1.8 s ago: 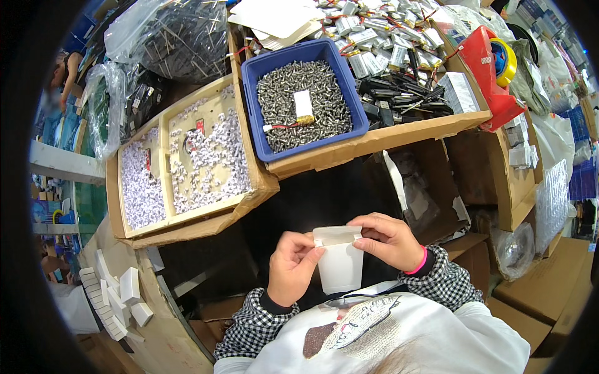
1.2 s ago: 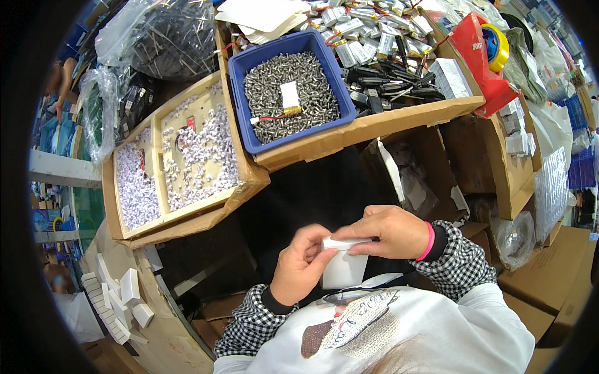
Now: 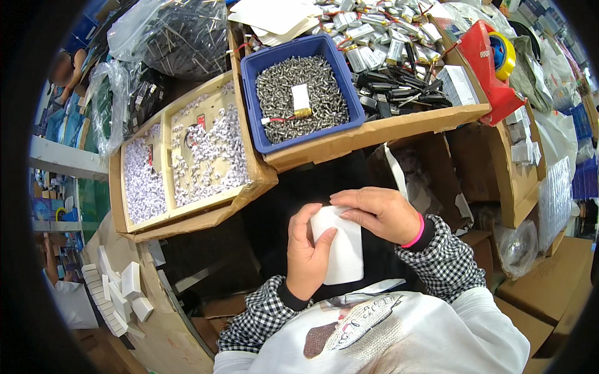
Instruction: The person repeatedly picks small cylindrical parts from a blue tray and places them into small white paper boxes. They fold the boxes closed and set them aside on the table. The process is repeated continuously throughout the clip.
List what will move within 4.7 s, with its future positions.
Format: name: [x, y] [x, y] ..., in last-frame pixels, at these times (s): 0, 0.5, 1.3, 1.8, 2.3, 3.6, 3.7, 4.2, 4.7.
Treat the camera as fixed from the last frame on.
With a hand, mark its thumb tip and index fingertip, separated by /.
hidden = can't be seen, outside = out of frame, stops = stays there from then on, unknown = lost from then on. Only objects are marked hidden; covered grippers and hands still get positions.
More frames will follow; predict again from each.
small white paper box: [340, 246] [345, 259] [340, 260] [341, 261] [339, 260] [333, 249] [332, 249] [335, 250] [330, 255]
strip of clear tape: hidden hidden hidden [507, 82] [511, 104] hidden hidden hidden hidden
left hand: [332, 233]/[319, 209] [341, 257]/[330, 232] [328, 247]/[327, 233] [329, 248]/[329, 234] [328, 249]/[326, 231] [333, 255]/[321, 227] [332, 254]/[319, 226] [333, 257]/[327, 229] [325, 249]/[315, 237]
right hand: [345, 218]/[337, 201] [354, 243]/[348, 227] [502, 128]/[503, 120] [517, 85]/[509, 81] [522, 114]/[513, 114] [343, 232]/[335, 241] [344, 232]/[335, 242] [342, 235]/[335, 245] [342, 274]/[368, 265]

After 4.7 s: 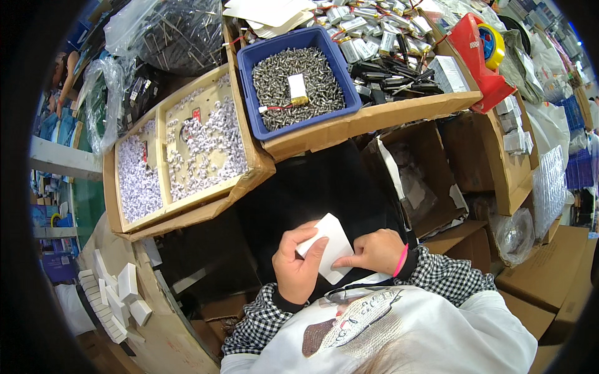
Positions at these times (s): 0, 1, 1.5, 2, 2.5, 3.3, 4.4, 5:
small white paper box: [328, 247] [350, 233] [346, 221] [339, 221] [331, 222] [330, 223] [338, 233] [332, 232]
folded printed leaflet: hidden [445, 77] [460, 75] [423, 2] [407, 27] [349, 121] [340, 209] [334, 207]
left hand: [324, 240]/[314, 228] [352, 270]/[351, 210] [340, 255]/[348, 204] [331, 251]/[344, 205] [325, 253]/[336, 206] [286, 221]/[352, 204] [305, 228]/[358, 217] [300, 225]/[353, 214]
right hand: [342, 266]/[367, 256] [455, 70]/[438, 53] [473, 65]/[475, 57] outside [381, 8]/[382, 9] [392, 106]/[382, 75] [406, 51]/[416, 58] [396, 57]/[380, 53]

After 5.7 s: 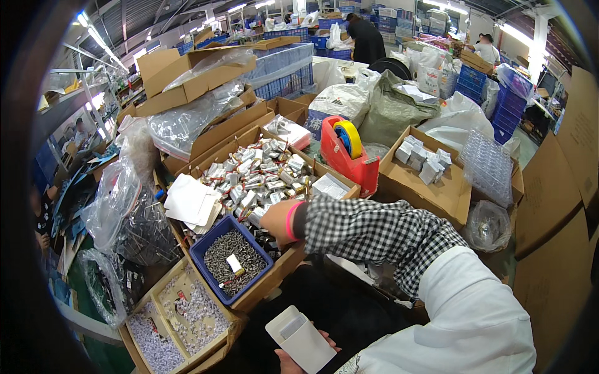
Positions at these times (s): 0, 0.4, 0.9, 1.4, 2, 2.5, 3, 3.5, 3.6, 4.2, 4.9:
small white paper box: [303, 342] [303, 332] [306, 333] [288, 339] [285, 346] [268, 354] [261, 357] [258, 360] [259, 360] [254, 362] [249, 366]
folded printed leaflet: [293, 326] [292, 316] [285, 321] [278, 328] [275, 335] [256, 344] [250, 347] [247, 350] [247, 349] [241, 352] [234, 354]
left hand: [275, 352]/[314, 323] [273, 339]/[316, 314] [276, 340]/[317, 312] [265, 360]/[295, 314] [263, 366]/[292, 323] [242, 372]/[275, 326] outside/[267, 331] outside/[264, 335] outside/[264, 335] outside/[260, 339] outside/[255, 341]
right hand: [283, 246]/[278, 232] [272, 270]/[270, 263] [266, 315]/[252, 305] [238, 262]/[234, 257] [227, 250]/[229, 244] [236, 337]/[229, 333] [173, 294]/[170, 290] [159, 297]/[158, 296] [159, 301]/[159, 297] [157, 317]/[159, 309] [190, 349]/[185, 345]

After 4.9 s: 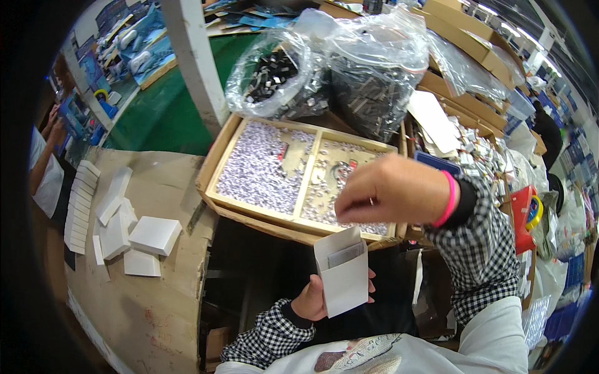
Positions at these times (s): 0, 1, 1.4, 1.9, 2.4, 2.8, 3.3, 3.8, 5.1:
small white paper box: [343, 277] [397, 303] [374, 313] [376, 307] [383, 317] [395, 319] [394, 322] [397, 323] [384, 321]
left hand: [308, 275]/[364, 260] [384, 294]/[389, 280] [362, 304]/[367, 289] [356, 291]/[355, 286] [375, 300]/[378, 293] [392, 306]/[397, 286] [393, 321]/[401, 295] [394, 325]/[404, 301] [373, 316]/[379, 310]
right hand: [349, 222]/[344, 212] [416, 296]/[421, 278] [391, 304]/[389, 298] [389, 304]/[384, 298] [389, 317]/[382, 290] [402, 310]/[400, 302] [403, 313]/[402, 307] [405, 313]/[407, 309] [401, 317]/[400, 310]

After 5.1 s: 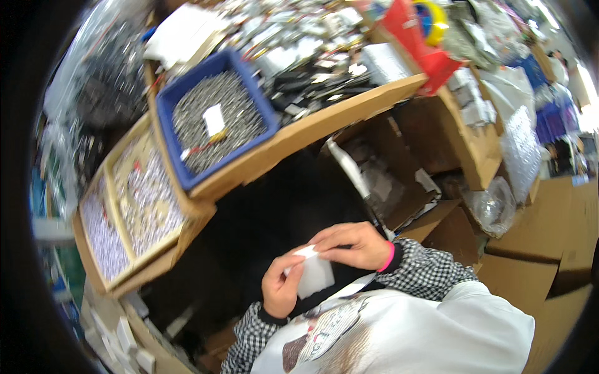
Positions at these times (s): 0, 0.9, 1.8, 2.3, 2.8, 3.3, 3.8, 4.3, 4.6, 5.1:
small white paper box: [312, 272] [304, 268] [299, 267] [296, 269] [301, 269] [170, 310] [121, 337] hidden hidden hidden
small white paper box: [183, 33] [183, 33] [183, 33] [183, 33] [183, 33] [183, 33] [183, 33] [183, 33] [194, 27] [219, 222]
strip of clear tape: hidden [451, 40] [356, 161] [292, 245] hidden hidden hidden hidden hidden hidden
left hand: [300, 270]/[300, 260] [283, 264]/[285, 253] [284, 261]/[278, 250] [291, 272]/[271, 245] [294, 272]/[287, 252] [168, 310]/[150, 307] [129, 339]/[116, 333] [252, 272]/[256, 265] [236, 271]/[239, 264] [215, 298]/[214, 205]
right hand: [326, 258]/[318, 250] [464, 44]/[452, 42] [362, 172]/[353, 171] [301, 250]/[297, 235] [301, 257]/[300, 237] [290, 255]/[286, 247] [277, 261]/[269, 256] [207, 22]/[218, 14] [211, 10]/[227, 12] [279, 197]/[280, 199]

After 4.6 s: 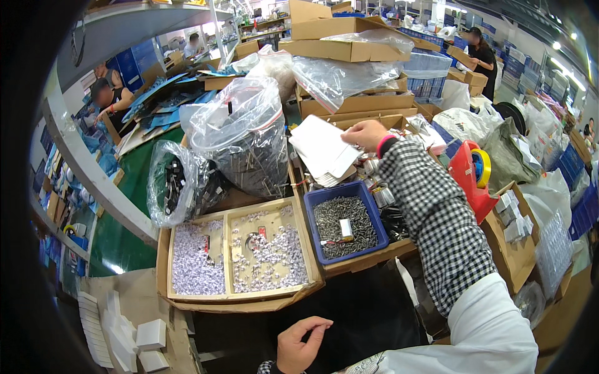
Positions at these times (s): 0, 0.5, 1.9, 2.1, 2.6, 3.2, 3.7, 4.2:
small white paper box: [324, 144] [336, 288] [360, 306] [369, 312] [360, 325] [363, 333] [361, 339] [370, 343]
left hand: [321, 326]/[327, 322] [325, 330]/[328, 278] [366, 315]/[338, 295] [360, 323]/[351, 308] [354, 335]/[339, 314] [351, 337]/[348, 329] [348, 334]/[349, 325] [360, 342]/[361, 335]
right hand: [340, 137]/[347, 140] [379, 280]/[376, 283] [376, 315]/[367, 292] [383, 310]/[373, 289] [376, 321]/[377, 298] [378, 324]/[371, 313] [377, 327]/[371, 319] [377, 337]/[368, 330]

